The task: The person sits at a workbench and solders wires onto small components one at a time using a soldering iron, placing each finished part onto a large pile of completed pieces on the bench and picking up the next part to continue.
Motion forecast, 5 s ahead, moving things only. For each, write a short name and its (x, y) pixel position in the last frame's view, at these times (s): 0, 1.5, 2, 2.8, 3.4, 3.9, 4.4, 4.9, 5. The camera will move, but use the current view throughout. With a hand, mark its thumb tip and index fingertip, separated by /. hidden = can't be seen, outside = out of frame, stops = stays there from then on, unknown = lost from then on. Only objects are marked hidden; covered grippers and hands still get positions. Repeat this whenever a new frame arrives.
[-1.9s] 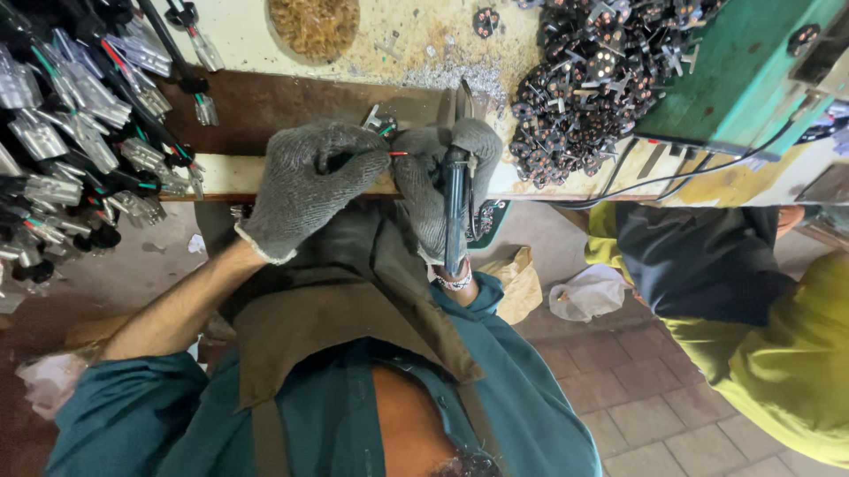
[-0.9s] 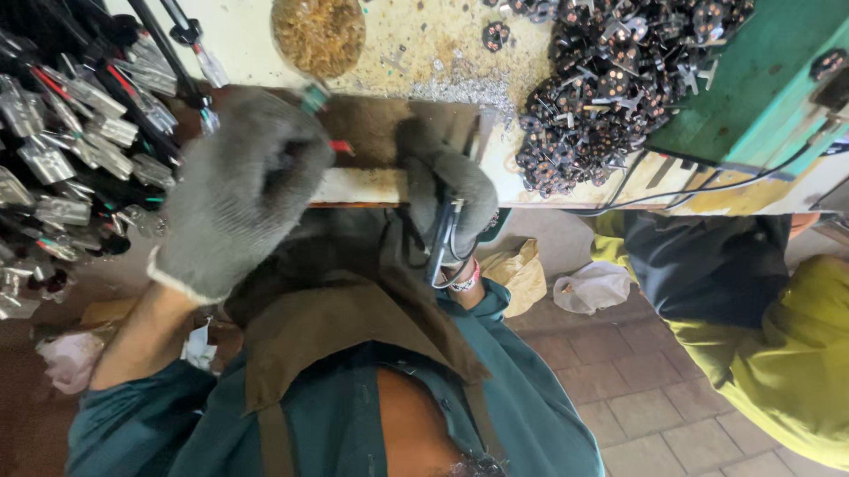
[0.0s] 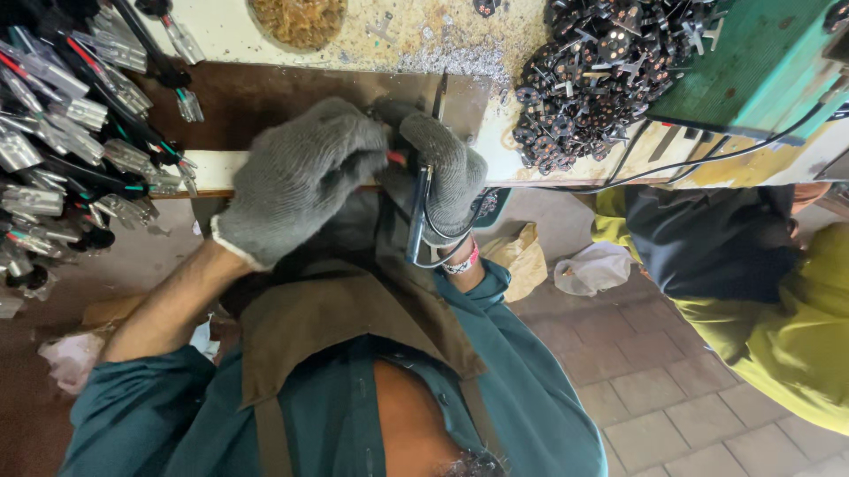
blue-handled soldering iron: (426, 172) (422, 211) (424, 207) (416, 207) (507, 207) (506, 126) (493, 180) (413, 191) (397, 179)
black cable with red and green wires: (378, 156) (236, 199) (357, 140) (364, 136) stops
left hand: (375, 152)/(367, 138) (371, 150)/(363, 129) (372, 137)/(369, 116) (372, 151)/(362, 125) (370, 130)/(361, 121) (368, 126)/(364, 124) (371, 126)/(360, 122) stops
right hand: (380, 160)/(405, 126) (396, 190)/(406, 177) (404, 178)/(407, 169) (392, 190)/(400, 172) (456, 164)/(492, 138) (464, 54)/(506, 42) (440, 119)/(488, 118) (416, 140)/(412, 109) (416, 136)/(411, 105)

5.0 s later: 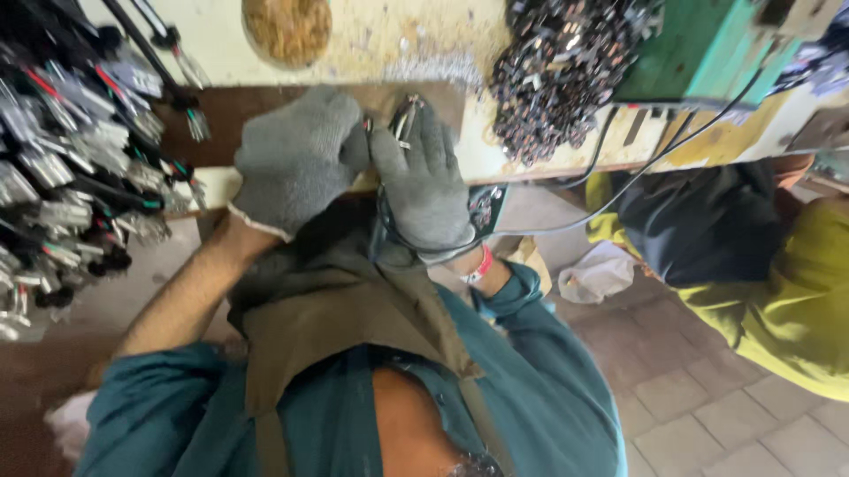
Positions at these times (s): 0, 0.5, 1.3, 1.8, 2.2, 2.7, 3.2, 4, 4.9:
blue-handled soldering iron: (390, 179) (482, 185) (511, 198) (423, 161) (467, 158) (453, 156) (478, 166) (460, 181) (416, 185)
black cable with red and green wires: (356, 139) (366, 150) (364, 149) (333, 139) hidden hidden hidden hidden hidden
black cable with red and green wires: hidden hidden hidden hidden hidden hidden (182, 229) (318, 162) (327, 168)
small round black switch component: (366, 125) (377, 138) (376, 136) (379, 135) hidden hidden hidden hidden hidden
left hand: (358, 128)/(347, 131) (367, 148)/(359, 141) (365, 147)/(358, 142) (329, 161)/(328, 127) unknown
right hand: (403, 138)/(396, 109) (472, 157)/(467, 162) (475, 171)/(469, 176) (382, 142)/(395, 129) (428, 130)/(458, 118) (420, 124)/(445, 115) (431, 131)/(452, 119) (413, 144)/(425, 130) (362, 169)/(380, 148)

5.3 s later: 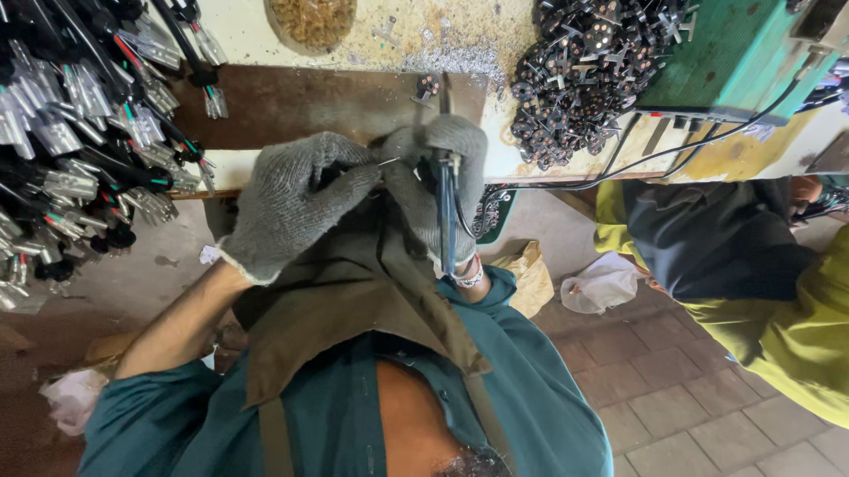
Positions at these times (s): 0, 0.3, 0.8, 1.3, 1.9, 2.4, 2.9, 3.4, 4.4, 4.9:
blue-handled soldering iron: (446, 172) (462, 165) (460, 150) (445, 149) (447, 191) (441, 200) (444, 196) (424, 196) (448, 193) (443, 194)
black cable with red and green wires: (348, 168) (348, 169) (258, 60) (310, 108) (369, 123) (254, 189) (370, 131) stops
small round black switch component: (428, 86) (428, 86) (428, 81) (393, 101) stops
left hand: (370, 178)/(363, 165) (375, 174)/(374, 161) (281, 62)/(271, 59) (340, 111)/(333, 96) (377, 142)/(371, 111) (383, 132)/(377, 111) (385, 132)/(380, 110) (381, 155)/(376, 117) (383, 133)/(376, 115) (382, 136)/(375, 119)
right hand: (392, 172)/(432, 140) (403, 161)/(445, 130) (416, 121)/(459, 109) (398, 118)/(431, 103) (424, 177)/(428, 161) (424, 185)/(424, 163) (425, 177)/(428, 157) (404, 179)/(410, 160) (425, 175)/(432, 155) (420, 187)/(434, 148)

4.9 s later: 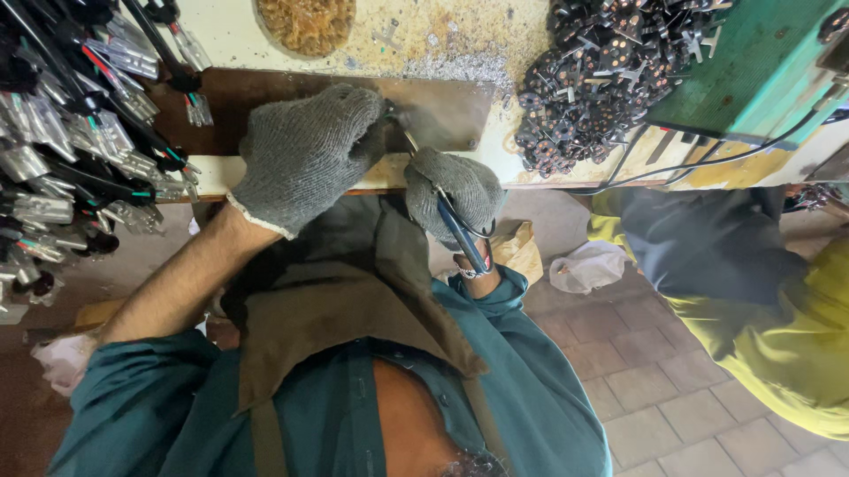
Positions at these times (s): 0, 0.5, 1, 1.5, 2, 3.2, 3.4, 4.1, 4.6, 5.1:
blue-handled soldering iron: (440, 199) (507, 159) (493, 198) (470, 159) (429, 178) (456, 177) (464, 170) (464, 182) (424, 174) (424, 168)
black cable with red and green wires: (367, 133) (368, 132) (380, 140) (376, 143) (361, 130) (352, 162) (365, 163) (227, 46) (358, 154) (369, 155)
small round black switch component: (389, 110) (387, 111) (395, 125) (397, 123) (378, 110) (375, 123) (382, 127) hidden hidden hidden
left hand: (380, 139)/(372, 121) (375, 126)/(378, 114) (383, 143)/(384, 131) (390, 163)/(378, 130) (358, 131)/(355, 125) (364, 171)/(361, 153) (372, 167)/(374, 164) (253, 64)/(248, 55) (363, 163)/(353, 145) (366, 155)/(365, 140)
right hand: (417, 191)/(434, 150) (513, 161)/(509, 134) (444, 162)/(474, 140) (414, 121)/(438, 125) (374, 160)/(395, 137) (393, 166)/(422, 150) (398, 155)/(411, 142) (416, 147)/(452, 143) (378, 156)/(395, 136) (381, 156)/(411, 127)

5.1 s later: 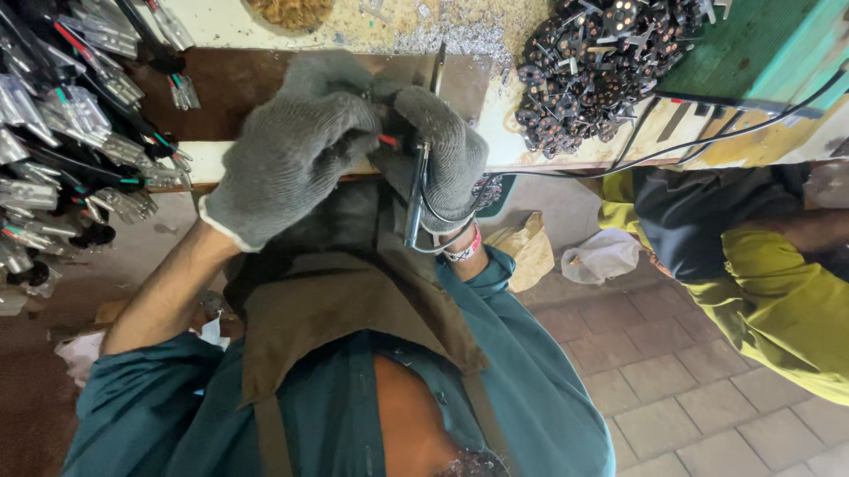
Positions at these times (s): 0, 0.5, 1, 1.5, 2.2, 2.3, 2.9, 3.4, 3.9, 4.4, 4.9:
blue-handled soldering iron: (423, 148) (426, 149) (433, 196) (413, 196) (411, 196) (414, 198) (409, 198) (441, 174) (505, 190) (448, 174) (451, 194)
black cable with red and green wires: (365, 135) (344, 126) (207, 181) (206, 178) (204, 179) (204, 180) (202, 180) (203, 183) (350, 120) (333, 112) (319, 111)
small round black switch component: hidden hidden (374, 98) (374, 98) (375, 98) (375, 99) (376, 100) (377, 101) (372, 106) (353, 97) (345, 93)
small round black switch component: hidden hidden hidden hidden hidden hidden hidden hidden hidden (438, 89) (478, 77)
left hand: (362, 136)/(360, 120) (362, 113)/(349, 104) (361, 112)/(351, 99) (363, 129)/(362, 102) (362, 121)/(357, 106) (364, 125)/(359, 104) (363, 135)/(362, 106) (360, 125)/(359, 104) (360, 120)/(354, 110) (341, 116)/(338, 103) (330, 113)/(321, 107)
right hand: (379, 138)/(407, 105) (373, 125)/(402, 98) (407, 169)/(414, 154) (387, 178)/(398, 160) (392, 174)/(396, 163) (390, 178)/(397, 165) (383, 186)/(394, 162) (403, 147)/(413, 150) (484, 133)/(504, 128) (429, 127)/(445, 132) (422, 123)/(455, 125)

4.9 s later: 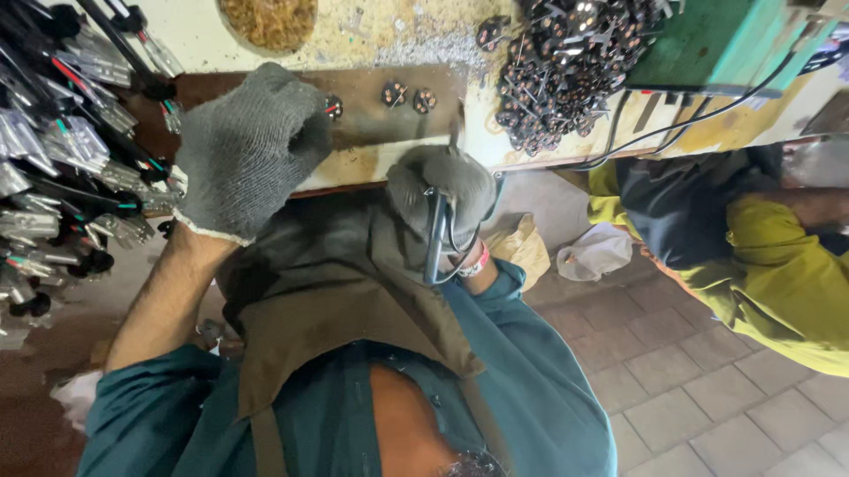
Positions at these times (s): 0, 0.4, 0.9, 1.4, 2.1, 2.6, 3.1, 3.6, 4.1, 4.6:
blue-handled soldering iron: (440, 196) (432, 157) (460, 177) (412, 163) (473, 153) (479, 145) (500, 165) (469, 171) (451, 170) (439, 166)
black cable with red and green wires: (308, 126) (312, 126) (207, 196) (297, 133) hidden hidden hidden hidden hidden hidden
black cable with red and green wires: hidden hidden hidden hidden hidden (297, 165) (350, 194) (313, 165) (345, 176) (342, 162)
small round black switch component: (332, 107) (334, 107) (359, 118) (362, 121) hidden hidden hidden hidden hidden hidden
left hand: (318, 128)/(310, 122) (320, 133)/(314, 121) (350, 140)/(341, 121) (293, 162)/(282, 127) (211, 70)/(180, 40) (267, 209)/(264, 187) (334, 237)/(331, 192) (333, 173)/(320, 160) (357, 183)/(348, 163) (348, 165)/(338, 148)
right hand: (408, 131)/(439, 130) (409, 128)/(417, 117) (407, 141)/(416, 123) (381, 128)/(404, 118) (440, 141)/(441, 126) (455, 131)/(453, 117) (431, 150)/(434, 134) (425, 156)/(451, 132) (375, 178)/(409, 143) (368, 169)/(404, 140)

